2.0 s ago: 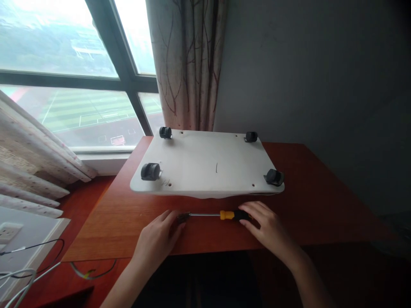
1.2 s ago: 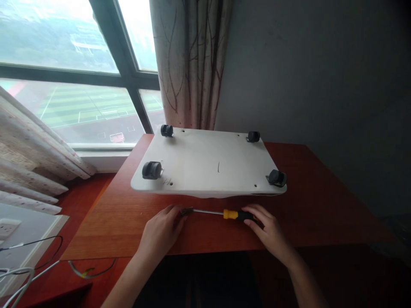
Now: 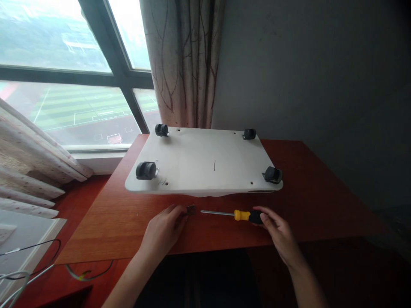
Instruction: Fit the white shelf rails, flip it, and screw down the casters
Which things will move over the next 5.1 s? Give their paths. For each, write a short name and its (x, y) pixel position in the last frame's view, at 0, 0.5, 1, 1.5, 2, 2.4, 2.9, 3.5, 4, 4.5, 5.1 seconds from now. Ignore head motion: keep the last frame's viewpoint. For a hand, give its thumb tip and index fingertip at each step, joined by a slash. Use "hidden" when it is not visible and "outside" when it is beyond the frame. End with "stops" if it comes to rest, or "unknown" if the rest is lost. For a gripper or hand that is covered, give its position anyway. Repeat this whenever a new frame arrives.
yellow and black screwdriver: (240, 216) (239, 217) (255, 215) (330, 172) (308, 161) (303, 165) (292, 164) (283, 159) (282, 159) (277, 161) (273, 162)
dark metal screw: hidden (189, 206) (193, 207) (251, 179) (249, 176) (252, 178) (252, 180) (252, 181) (253, 180) (253, 184) (254, 184)
left hand: (184, 215)/(185, 215) (185, 213)/(187, 213) (187, 211)/(192, 207) (250, 177)/(257, 175) (252, 179)/(260, 176) (251, 180)/(260, 177) (250, 181)/(259, 178) (250, 181)/(259, 178) (248, 181)/(257, 179) (239, 204)/(246, 200) (233, 214)/(242, 211)
right hand: (262, 214)/(254, 209) (262, 215)/(254, 209) (280, 213)/(273, 205) (384, 160)/(388, 145) (349, 145)/(351, 127) (335, 148)/(335, 130) (314, 152)/(306, 132) (290, 143)/(280, 125) (281, 139)/(283, 137) (279, 144)/(278, 130) (277, 143)/(274, 137)

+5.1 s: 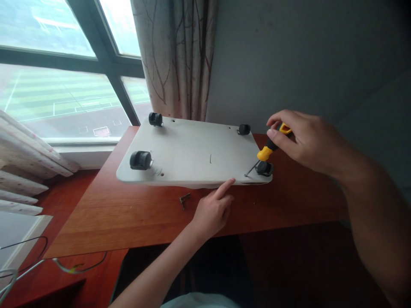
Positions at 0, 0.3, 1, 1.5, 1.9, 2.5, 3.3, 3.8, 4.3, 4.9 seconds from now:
yellow and black screwdriver: (265, 154) (263, 157) (263, 156) (264, 155) (267, 154) (267, 154) (270, 156) hidden hidden (270, 163)
left hand: (226, 204)/(234, 202) (229, 202)/(237, 196) (204, 184)/(207, 171) (197, 183)/(199, 168) (198, 183)/(199, 168) (199, 184)/(198, 167) (190, 190)/(195, 179) (180, 206)/(182, 202) (182, 204)/(184, 200) (181, 204)/(181, 204)
right hand: (268, 135)/(266, 130) (272, 142)/(259, 132) (272, 144)/(261, 135) (269, 143)/(272, 132) (281, 142)/(276, 127) (281, 144)/(276, 128) (282, 140)/(278, 127) unknown

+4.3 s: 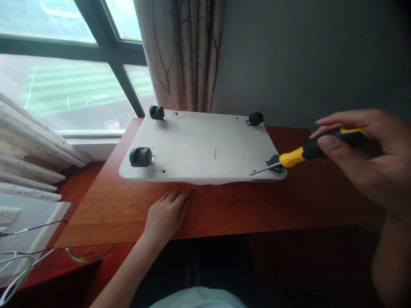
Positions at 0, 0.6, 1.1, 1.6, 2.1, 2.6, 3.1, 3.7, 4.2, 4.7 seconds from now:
yellow and black screwdriver: hidden (290, 160) (288, 155) (273, 112) (264, 85) (261, 87) (258, 90) (254, 92) stops
dark metal screw: (191, 192) (191, 194) (199, 191) (239, 112) (238, 115) stops
left hand: (187, 200)/(189, 195) (185, 200)/(185, 200) (195, 194)/(199, 190) (234, 107)/(240, 105) (236, 110)/(241, 109) (236, 114)/(241, 113) (229, 126)/(234, 121) (207, 179)/(218, 170) (196, 185)/(209, 174) (196, 185)/(208, 173)

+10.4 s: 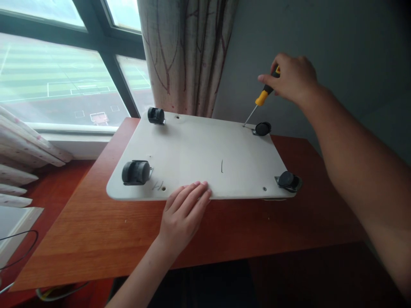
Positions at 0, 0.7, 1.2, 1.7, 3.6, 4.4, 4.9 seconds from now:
yellow and black screwdriver: (261, 98) (262, 99) (262, 99) (259, 100) (143, 229) (99, 224) (79, 227)
dark metal screw: hidden hidden hidden hidden (193, 225) (189, 211) (163, 189)
left hand: (204, 201)/(214, 193) (203, 201)/(213, 194) (204, 201)/(214, 194) (204, 202)/(214, 194) (152, 231)/(121, 194) (117, 219)/(41, 186) (100, 220)/(5, 190)
right hand: (260, 81)/(268, 75) (263, 83)/(264, 75) (263, 81)/(265, 77) (257, 81)/(263, 76) (198, 228)/(189, 220) (189, 215)/(186, 213) (168, 191)/(162, 188)

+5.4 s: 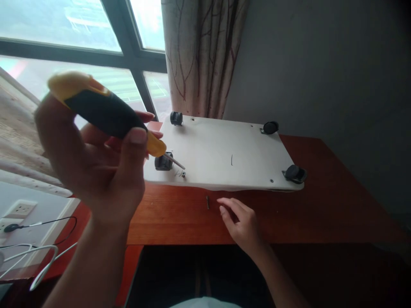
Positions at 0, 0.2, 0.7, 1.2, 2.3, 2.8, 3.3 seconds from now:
yellow and black screwdriver: (150, 157) (156, 142) (164, 146) hidden hidden hidden (186, 142)
right hand: (224, 210)/(216, 203) (234, 214)/(227, 208) (234, 213)/(227, 207) (233, 213)/(226, 208) (229, 194)/(225, 179) stops

